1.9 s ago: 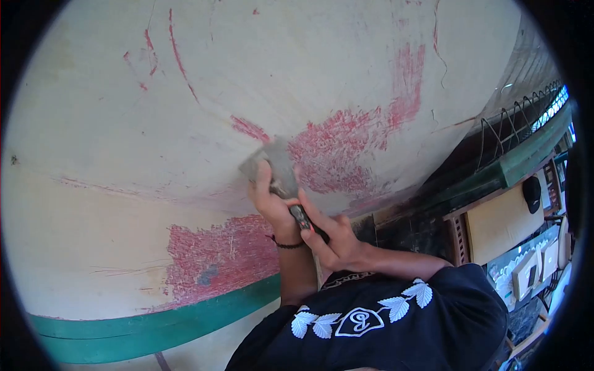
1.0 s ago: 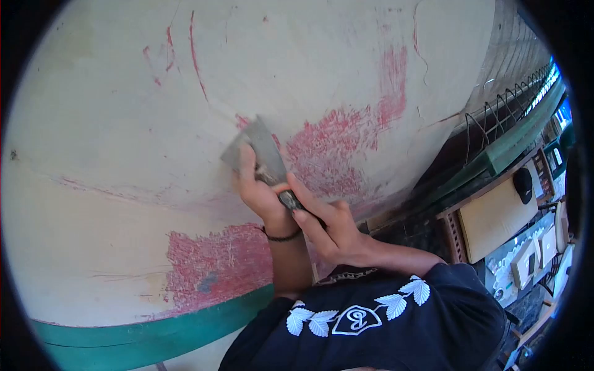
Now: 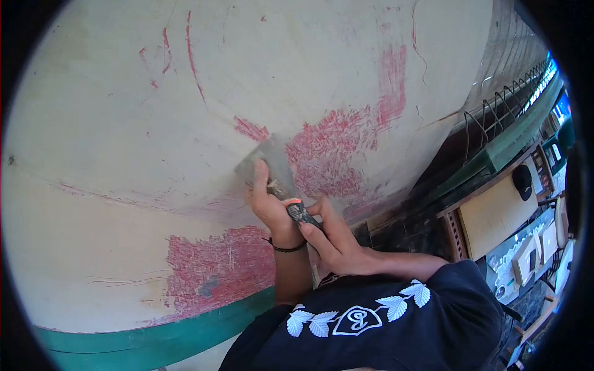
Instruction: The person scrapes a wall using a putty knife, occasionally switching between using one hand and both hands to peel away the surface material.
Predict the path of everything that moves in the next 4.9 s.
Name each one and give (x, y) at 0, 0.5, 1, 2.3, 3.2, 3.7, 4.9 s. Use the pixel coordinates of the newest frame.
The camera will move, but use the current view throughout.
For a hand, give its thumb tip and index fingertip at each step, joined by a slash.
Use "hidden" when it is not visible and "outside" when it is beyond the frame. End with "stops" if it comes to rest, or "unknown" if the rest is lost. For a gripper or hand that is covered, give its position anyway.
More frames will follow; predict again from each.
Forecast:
putty knife with black and orange handle: (279, 182) (264, 166) (278, 178) (350, 189) (378, 212) (319, 225) (298, 173)
left hand: (253, 160)/(265, 155) (234, 147)/(249, 141) (246, 154)/(258, 146) (334, 191)/(335, 185) (342, 240)/(340, 237) (313, 235)/(317, 221) (279, 159)/(287, 146)
right hand: (305, 225)/(307, 215) (302, 217)/(304, 208) (308, 217)/(309, 209) (373, 213)/(375, 201) (399, 214)/(397, 206) (344, 252)/(337, 239) (328, 222)/(325, 193)

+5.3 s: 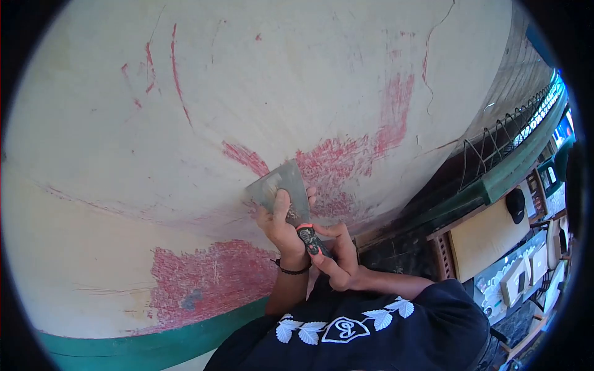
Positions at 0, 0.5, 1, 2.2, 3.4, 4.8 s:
right hand: (317, 256)/(316, 225) (318, 256)/(318, 224) (319, 258)/(322, 225) (319, 256)/(322, 223) (321, 251)/(324, 217) (323, 253)/(325, 217)

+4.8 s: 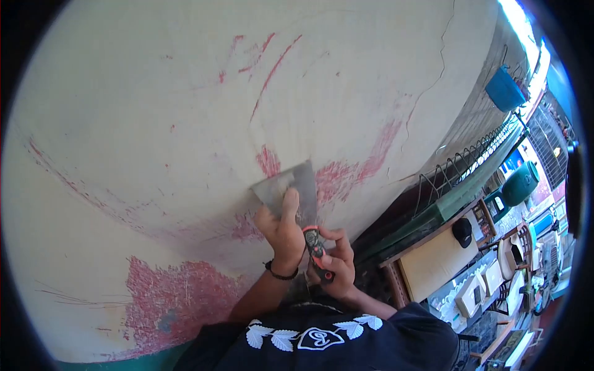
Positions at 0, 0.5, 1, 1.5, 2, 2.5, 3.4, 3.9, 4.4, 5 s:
putty knife with black and orange handle: (301, 209) (301, 205) (302, 197) (301, 194) (299, 205) (296, 207) (290, 207) (284, 215) (276, 217) (279, 215)
left hand: (290, 190)/(292, 185) (288, 188)/(290, 185) (290, 176)/(293, 170) (286, 169)/(292, 165) (283, 177)/(287, 174) (281, 182)/(285, 177) (276, 186)/(274, 175) (268, 191)/(274, 183) (258, 194)/(263, 186) (262, 189)/(266, 181)
right hand: (326, 256)/(324, 227) (326, 260)/(320, 229) (326, 249)/(322, 217) (322, 247)/(318, 214) (321, 254)/(318, 223) (319, 258)/(316, 226) (316, 258)/(313, 225) (309, 266)/(304, 236) (299, 270)/(297, 239) (305, 265)/(300, 235)

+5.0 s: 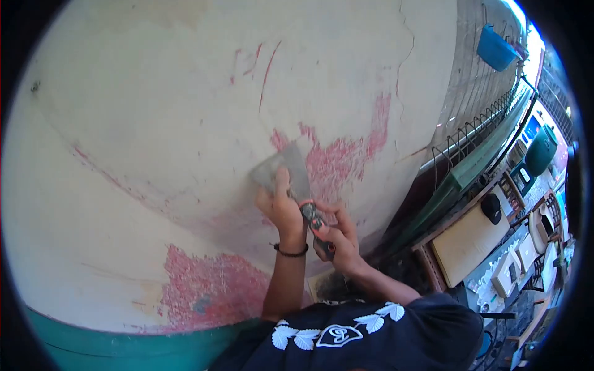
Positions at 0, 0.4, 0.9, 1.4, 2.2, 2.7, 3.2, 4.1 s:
putty knife with black and orange handle: (295, 186) (295, 161) (294, 174) (294, 184) (295, 181) (292, 178) (284, 167) (284, 175)
left hand: (278, 166)/(282, 161) (278, 142)/(281, 135) (277, 156)/(277, 150) (276, 160)/(278, 155) (276, 162)/(279, 158) (272, 159)/(277, 155) (263, 147)/(266, 142) (266, 151)/(272, 148)
right hand: (323, 229)/(316, 203) (324, 212)/(317, 186) (323, 214)/(315, 187) (320, 221)/(316, 194) (320, 224)/(317, 196) (320, 221)/(319, 193) (316, 210)/(308, 184) (316, 217)/(308, 191)

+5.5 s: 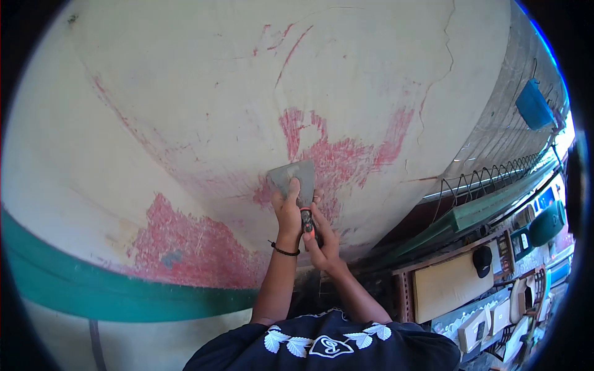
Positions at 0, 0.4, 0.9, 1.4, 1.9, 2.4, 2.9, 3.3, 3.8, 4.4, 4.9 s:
putty knife with black and orange handle: (301, 195) (297, 192) (291, 187) (283, 191) (288, 178) (288, 176) (289, 184) (289, 181) (291, 187) (295, 187) (296, 188)
left hand: (296, 180)/(302, 178) (289, 171)/(297, 171) (283, 170)/(294, 174) (279, 170)/(288, 172) (278, 163)/(286, 162) (279, 158)/(288, 158) (281, 157)/(291, 158) (281, 163)/(290, 161) (283, 167)/(291, 169) (287, 164)/(294, 166) (288, 167)/(294, 168)
right hand: (308, 232)/(314, 205) (302, 234)/(310, 206) (297, 234)/(305, 202) (289, 237)/(297, 206) (294, 232)/(301, 199) (298, 229)/(304, 194) (298, 228)/(304, 194) (302, 226)/(306, 192) (298, 234)/(306, 201) (302, 231)/(313, 196) (306, 233)/(314, 200)

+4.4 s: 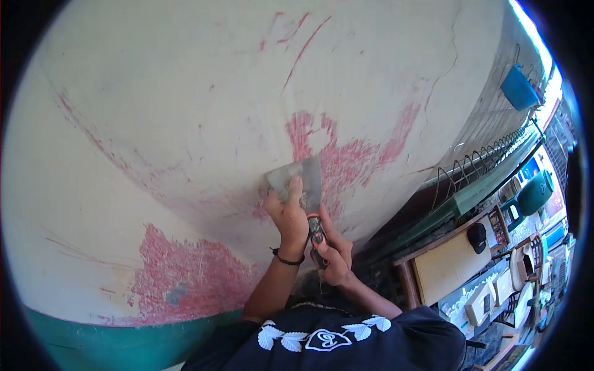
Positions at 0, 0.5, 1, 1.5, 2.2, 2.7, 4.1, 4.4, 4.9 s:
putty knife with black and orange handle: (305, 198) (307, 199) (316, 185) (320, 177) (321, 176) (320, 183) (310, 178) (305, 182) (305, 175)
left hand: (294, 174)/(301, 175) (295, 178)/(300, 177) (304, 170)/(309, 168) (308, 162)/(314, 163) (306, 149)/(309, 149) (309, 155)/(316, 154) (297, 157)/(301, 155) (293, 159)/(299, 159) (289, 156)/(294, 153)
right hand: (322, 245)/(325, 205) (324, 246)/(326, 209) (334, 238)/(332, 200) (340, 233)/(335, 197) (342, 234)/(337, 190) (340, 237)/(337, 195) (324, 227)/(327, 192) (320, 232)/(324, 197) (322, 226)/(324, 191)

